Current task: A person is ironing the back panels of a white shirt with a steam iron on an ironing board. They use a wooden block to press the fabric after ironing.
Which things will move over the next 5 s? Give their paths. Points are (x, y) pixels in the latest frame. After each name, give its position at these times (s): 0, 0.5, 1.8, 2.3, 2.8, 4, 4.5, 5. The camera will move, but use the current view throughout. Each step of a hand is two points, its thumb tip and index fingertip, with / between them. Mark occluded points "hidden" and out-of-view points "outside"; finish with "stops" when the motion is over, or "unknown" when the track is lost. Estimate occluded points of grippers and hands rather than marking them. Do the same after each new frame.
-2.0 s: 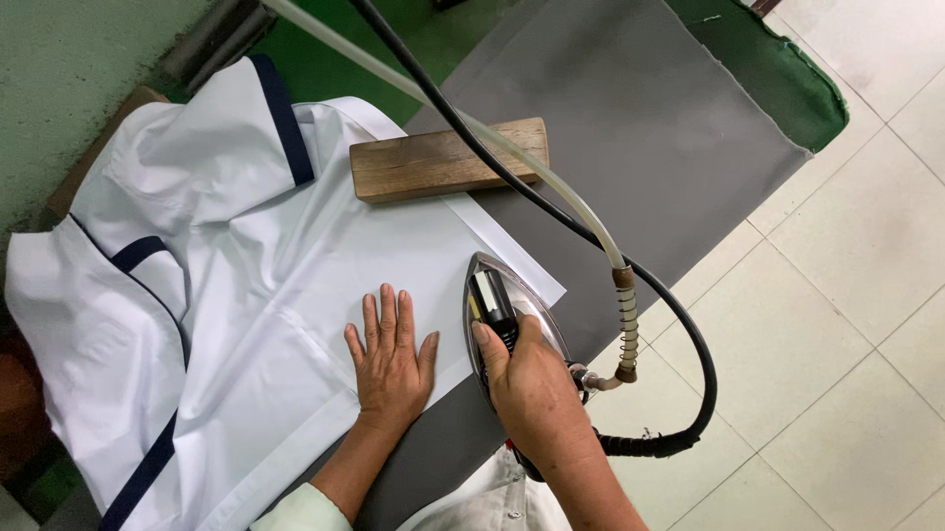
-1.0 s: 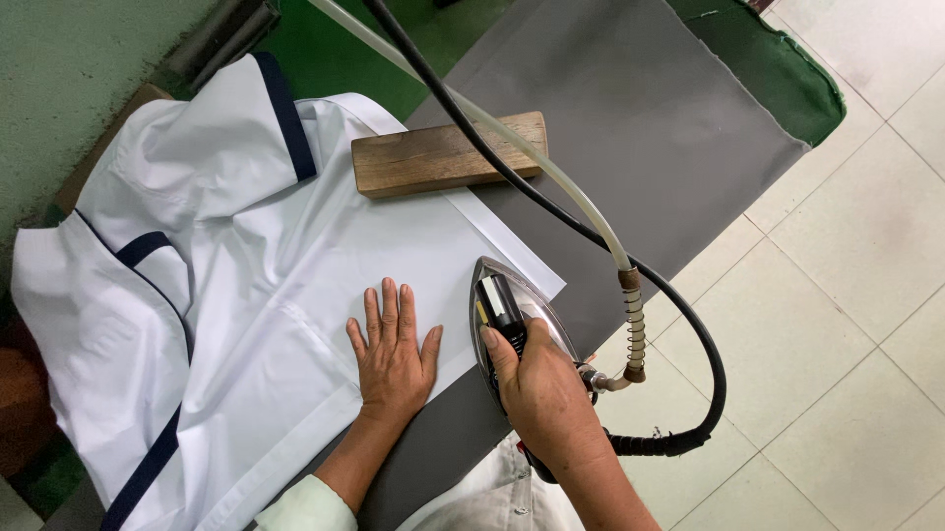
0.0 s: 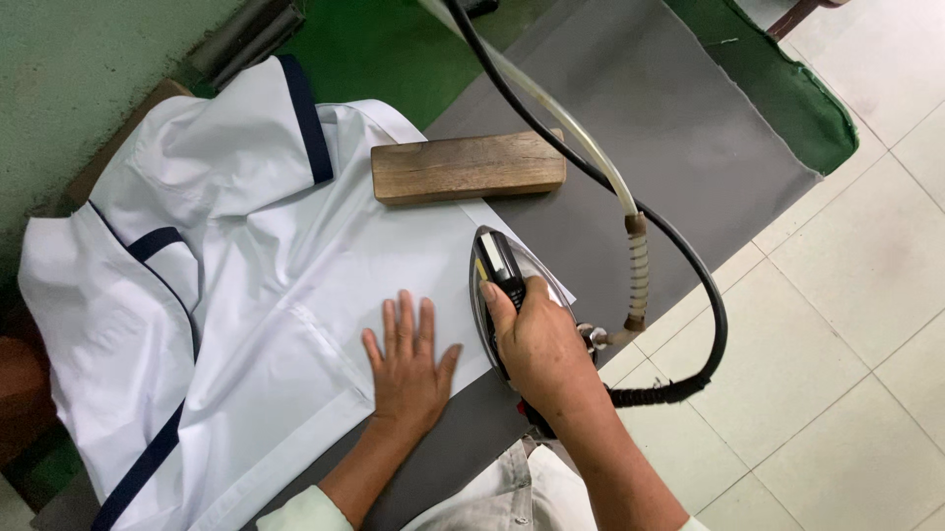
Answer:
steam iron: (520, 314) (536, 309) (595, 320) (645, 330) (658, 315) outside outside outside
wooden block: (468, 167) (468, 167) (487, 272) (508, 259) (518, 266) (478, 256) (467, 285) (480, 269)
left hand: (462, 354)/(431, 307) (482, 376)/(455, 328) (523, 258)/(461, 218) (540, 238)/(482, 207) (548, 244)/(485, 215) (519, 220)/(449, 195) (512, 251)/(448, 222) (522, 232)/(454, 209)
right hand: (492, 290)/(520, 308) (507, 280)/(538, 298) (575, 314)/(606, 325) (634, 320)/(667, 331) (649, 314)/(684, 317) outside unknown

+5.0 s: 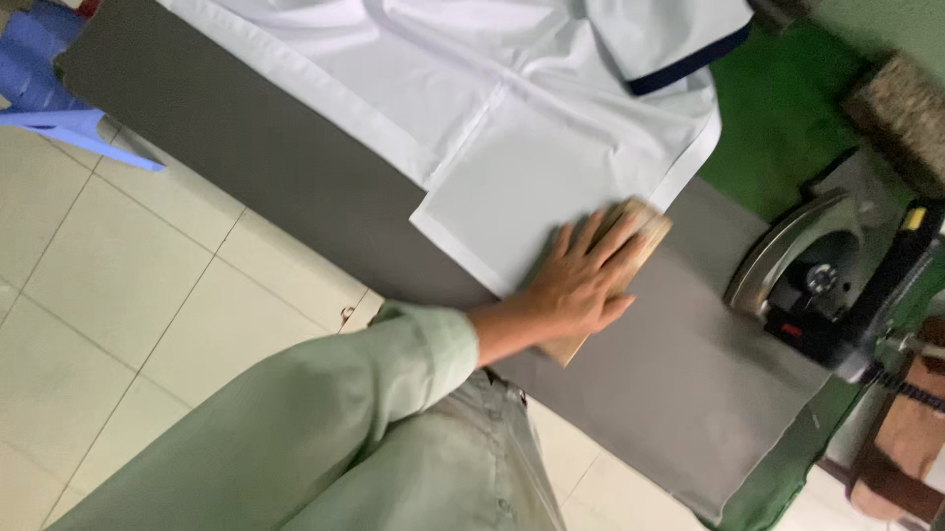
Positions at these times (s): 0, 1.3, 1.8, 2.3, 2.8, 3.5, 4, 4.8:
wooden block: (602, 280) (640, 231) (595, 289) (586, 303) (585, 298) (603, 241) stops
white shirt with navy trim: (502, 74) (502, 74) (502, 74) (502, 74) (469, 61) (434, 46) (406, 24) (403, 23)
left hand: (630, 306)/(646, 242) (542, 416)/(563, 353) (505, 352)/(512, 319) (476, 277)/(486, 231) (401, 164)/(373, 144) (260, 117)/(250, 76) outside outside/(100, 10)
right hand: (862, 348)/(913, 336) (604, 222)/(661, 194) (558, 285)/(615, 256) (541, 294)/(603, 270) (541, 285)/(600, 261) (458, 190)/(487, 149) (228, 121)/(247, 62) (345, 104)/(416, 90)

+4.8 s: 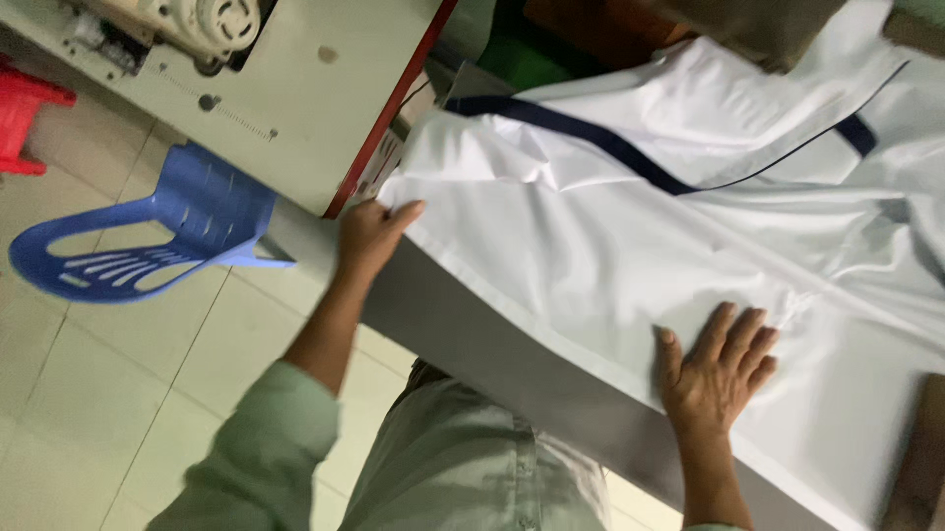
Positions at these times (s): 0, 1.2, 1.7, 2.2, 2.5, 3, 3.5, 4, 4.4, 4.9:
steam iron: outside outside outside (881, 489) (710, 401) (655, 351) (682, 377) (690, 402) (675, 408) (659, 409)
white shirt with navy trim: (709, 236) (766, 233) (741, 247) stops
left hand: (420, 211)/(382, 243) (651, 352)/(665, 299) (690, 434)/(712, 391) (677, 373)/(689, 327) (665, 365)/(670, 313) (572, 319)/(573, 270) (586, 319)/(589, 272) stops
right hand: (666, 340)/(734, 312) (764, 393)/(850, 395) unknown

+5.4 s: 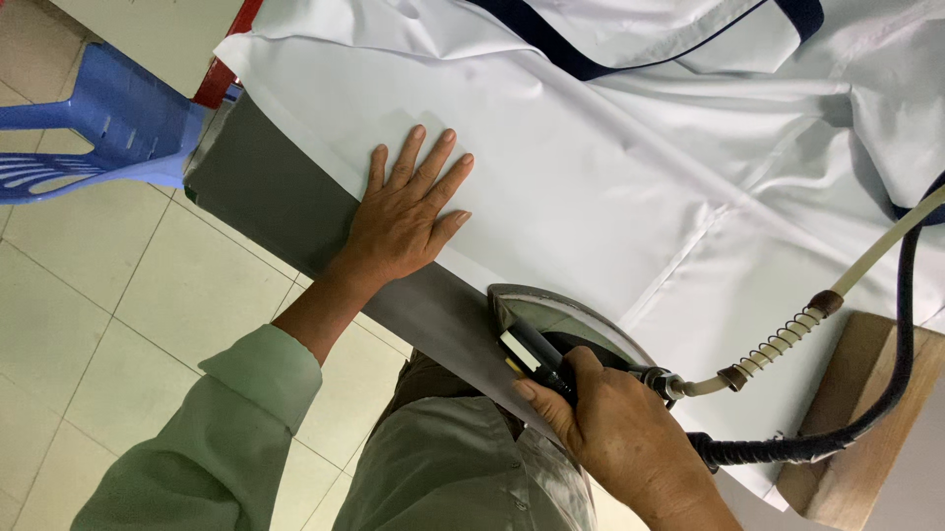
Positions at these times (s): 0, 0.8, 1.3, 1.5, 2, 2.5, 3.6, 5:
steam iron: (573, 354) (734, 490) (638, 400) (634, 399) (618, 452) (662, 475) (708, 306) (653, 347)
wooden block: (856, 420) (854, 429) (527, 230) (430, 237) (460, 273) (521, 312) (508, 305) (453, 279)
left hand: (469, 222)/(472, 166) (879, 465)/(902, 487) (527, 275)/(579, 207) (431, 275)/(474, 219) (456, 309)/(504, 275) (500, 339)/(559, 319) (494, 344)/(548, 318) (447, 315)/(493, 283)
right hand: (523, 394)/(571, 394) (554, 402)/(580, 401) (531, 388)/(572, 384) (535, 386)/(575, 387) (599, 407)/(618, 443) (629, 453)/(647, 491) (717, 249)/(723, 302) (591, 322)/(627, 335)

